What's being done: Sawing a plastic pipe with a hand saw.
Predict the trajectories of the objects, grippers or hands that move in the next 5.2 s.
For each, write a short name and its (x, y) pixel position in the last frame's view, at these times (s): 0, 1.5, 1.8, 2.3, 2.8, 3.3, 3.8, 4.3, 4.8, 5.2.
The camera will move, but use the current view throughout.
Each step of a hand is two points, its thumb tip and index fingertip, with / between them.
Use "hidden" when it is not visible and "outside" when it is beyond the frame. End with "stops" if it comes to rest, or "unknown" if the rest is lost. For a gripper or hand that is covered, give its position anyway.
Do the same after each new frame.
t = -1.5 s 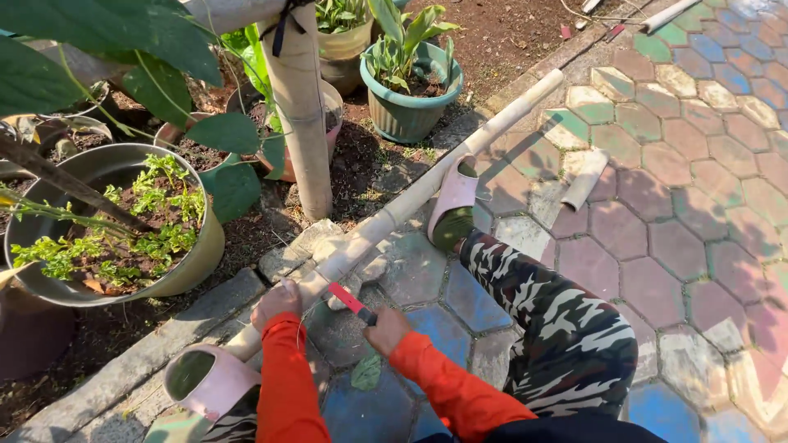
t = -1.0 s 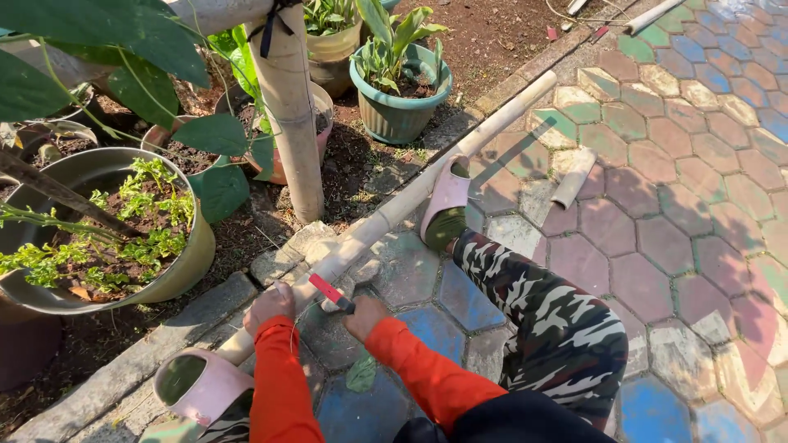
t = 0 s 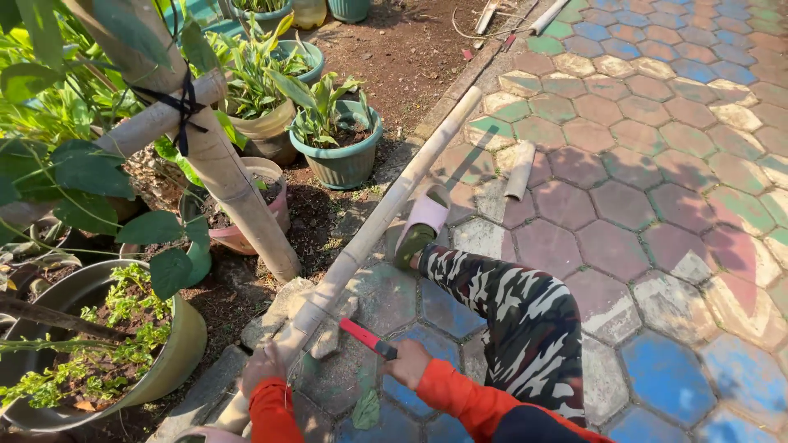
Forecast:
red and black hand saw: (356, 331) (366, 349) (371, 357) (370, 353) (378, 357) (354, 346) (332, 338) (324, 327) (333, 329) (362, 352)
long pale bamboo-like pipe: (367, 240) (366, 257) (367, 244) (344, 261) (358, 235) (357, 224) (359, 240) (358, 235) (358, 243) (361, 242)
left hand: (268, 341)/(269, 357) (297, 356)/(264, 350) (282, 347)/(268, 360) (287, 354)/(277, 353) (289, 353)/(278, 351) (279, 356)/(269, 361) (282, 364)/(285, 361) (286, 354)/(291, 363) (279, 350)/(287, 361) (286, 350)/(290, 358)
right hand: (381, 370)/(393, 364) (387, 381)/(394, 381) (388, 385)/(396, 383) (392, 382)/(402, 380) (397, 382)/(409, 377) (374, 367)/(382, 360) (353, 362)/(359, 355) (352, 359)/(365, 356) (353, 357)/(365, 358) (376, 372)/(386, 367)

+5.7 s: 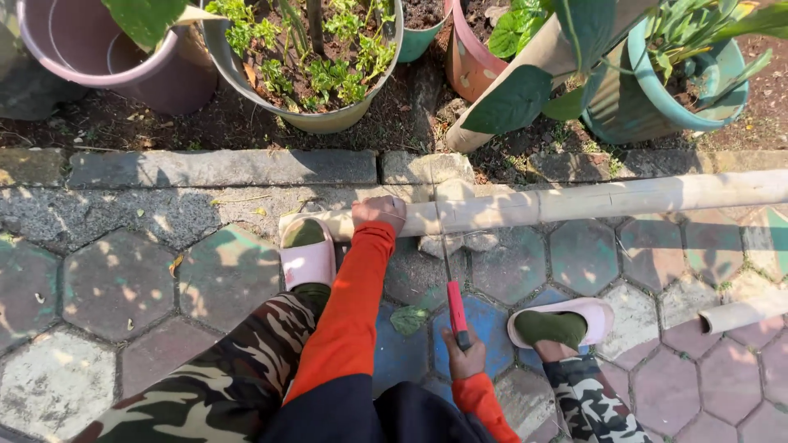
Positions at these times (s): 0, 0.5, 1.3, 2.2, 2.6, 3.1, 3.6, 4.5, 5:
red and black hand saw: (454, 303) (442, 242) (450, 297) (442, 232) (451, 279) (448, 289) (450, 297) (440, 258) (440, 246)
long pale bamboo-like pipe: (566, 203) (560, 207) (561, 212) (555, 217) (558, 217) (562, 210) (559, 211) (551, 215) (553, 207)
right hand: (446, 328)/(452, 334) (435, 281)/(443, 288) (441, 322)/(447, 324) (430, 269)/(436, 274) (438, 300)/(443, 308) (438, 317)/(444, 314) (439, 313)/(445, 312) (431, 292)/(438, 298) (431, 281)/(438, 288)

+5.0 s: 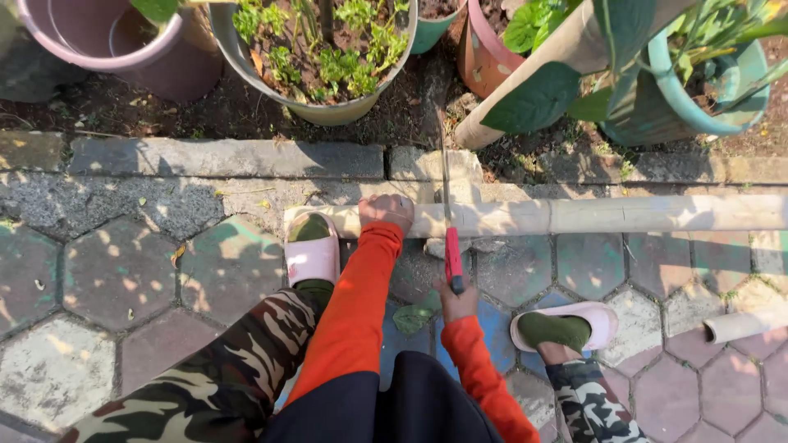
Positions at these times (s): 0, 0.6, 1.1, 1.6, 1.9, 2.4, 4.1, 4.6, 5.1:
red and black hand saw: (452, 249) (459, 256) (459, 265) (463, 254) (530, 312) (461, 272) (499, 323) stops
long pale bamboo-like pipe: (574, 215) (576, 222) (577, 233) (583, 222) (620, 212) (557, 183) hidden outside (729, 276)
left hand: (405, 202)/(403, 205) (406, 207)/(404, 210) (405, 214)/(405, 211) (405, 207)/(402, 211) (401, 197)/(392, 196) (379, 183)/(381, 185) (707, 422)/(777, 367) outside (574, 256)/(702, 245)
right hand: (441, 283)/(448, 291) (445, 297)/(452, 303) (447, 300)/(453, 306) (446, 288)/(454, 294) (488, 317)/(484, 330) (425, 291)/(447, 292) unknown

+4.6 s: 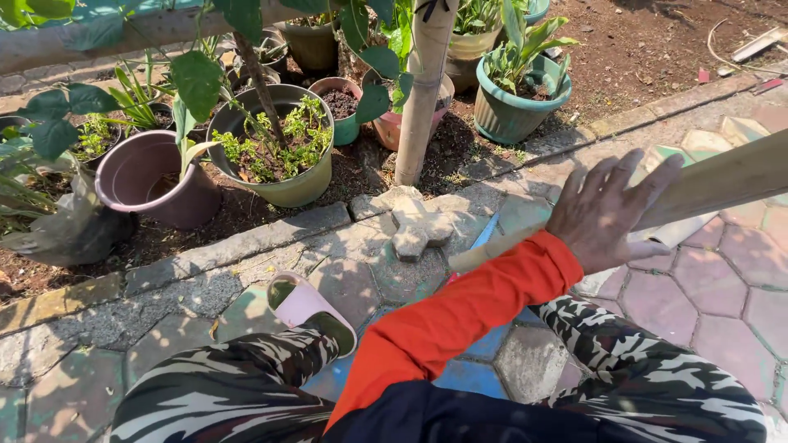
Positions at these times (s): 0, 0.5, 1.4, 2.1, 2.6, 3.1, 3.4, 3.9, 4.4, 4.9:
red and black hand saw: (468, 261) (468, 261) (468, 261) (468, 261) (468, 261) (468, 261) (468, 261) (468, 261) (461, 300) (515, 284)
long pale bamboo-like pipe: (689, 191) (527, 155) (349, 265) (350, 262) (356, 266) (365, 264) (370, 261) (359, 260) (345, 267) (334, 263)
thin pale string-like strip: hidden hidden hidden hidden (437, 205) (382, 198) (317, 207) (236, 211) stops
left hand: (661, 255)/(677, 161) (457, 191)/(483, 138) (295, 284)/(296, 263) (395, 240)/(378, 232) (428, 238)/(415, 223) (403, 215)/(409, 221) (362, 214)/(369, 212) (356, 237)/(341, 240) (388, 274)/(365, 245) (378, 275)/(366, 245)

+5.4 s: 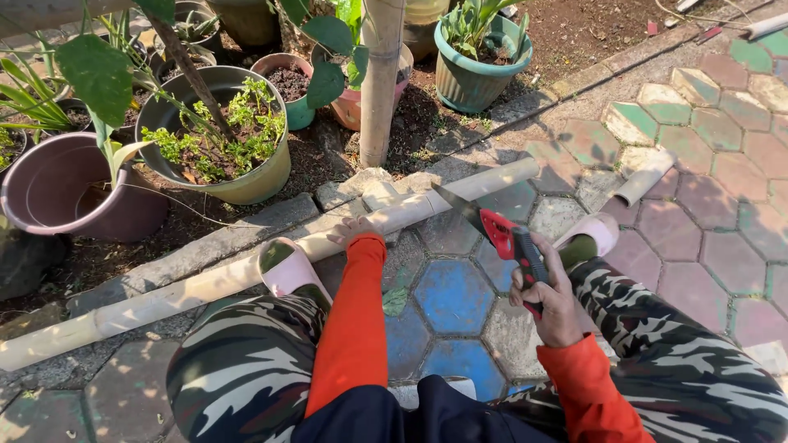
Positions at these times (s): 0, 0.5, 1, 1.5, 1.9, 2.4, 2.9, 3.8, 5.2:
red and black hand saw: (497, 231) (448, 239) (453, 252) (440, 223) (446, 231) (440, 219) (442, 224) (441, 221) (459, 243)
long pale bamboo-like pipe: (289, 255) (291, 256) (299, 250) (301, 248) (309, 246) stops
left hand: (380, 231)/(359, 222) (392, 211)/(374, 198) (379, 199)/(350, 191) (381, 198)/(354, 190) (388, 195)/(357, 191) stops
right hand: (527, 295)/(527, 235) (454, 282)/(461, 262) (460, 287)/(467, 293) (446, 256)/(454, 264) (448, 265)/(454, 270) (446, 256)/(451, 260) (446, 259)/(452, 263) (446, 257)/(452, 260) (464, 280)/(467, 283)

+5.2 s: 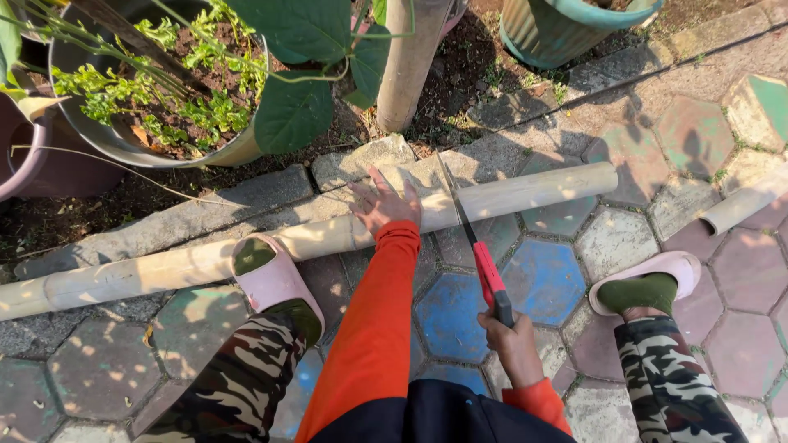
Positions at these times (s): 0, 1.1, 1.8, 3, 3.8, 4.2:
red and black hand saw: (486, 267) (470, 222) (459, 208) (477, 221) (472, 214) (468, 216)
long pale bamboo-like pipe: (299, 242) (294, 241) (292, 237) (287, 225) (287, 230) (290, 232)
left hand: (407, 186)/(368, 168) (406, 180)/(369, 164) (403, 174)/(361, 157) (373, 175)/(353, 181) (370, 173)/(363, 207) (369, 177)/(361, 205)
right hand: (482, 316)/(486, 320) (466, 272)/(474, 276) (452, 253)/(459, 257) (470, 266)/(475, 274) (468, 261)/(475, 268) (464, 263)/(470, 270)

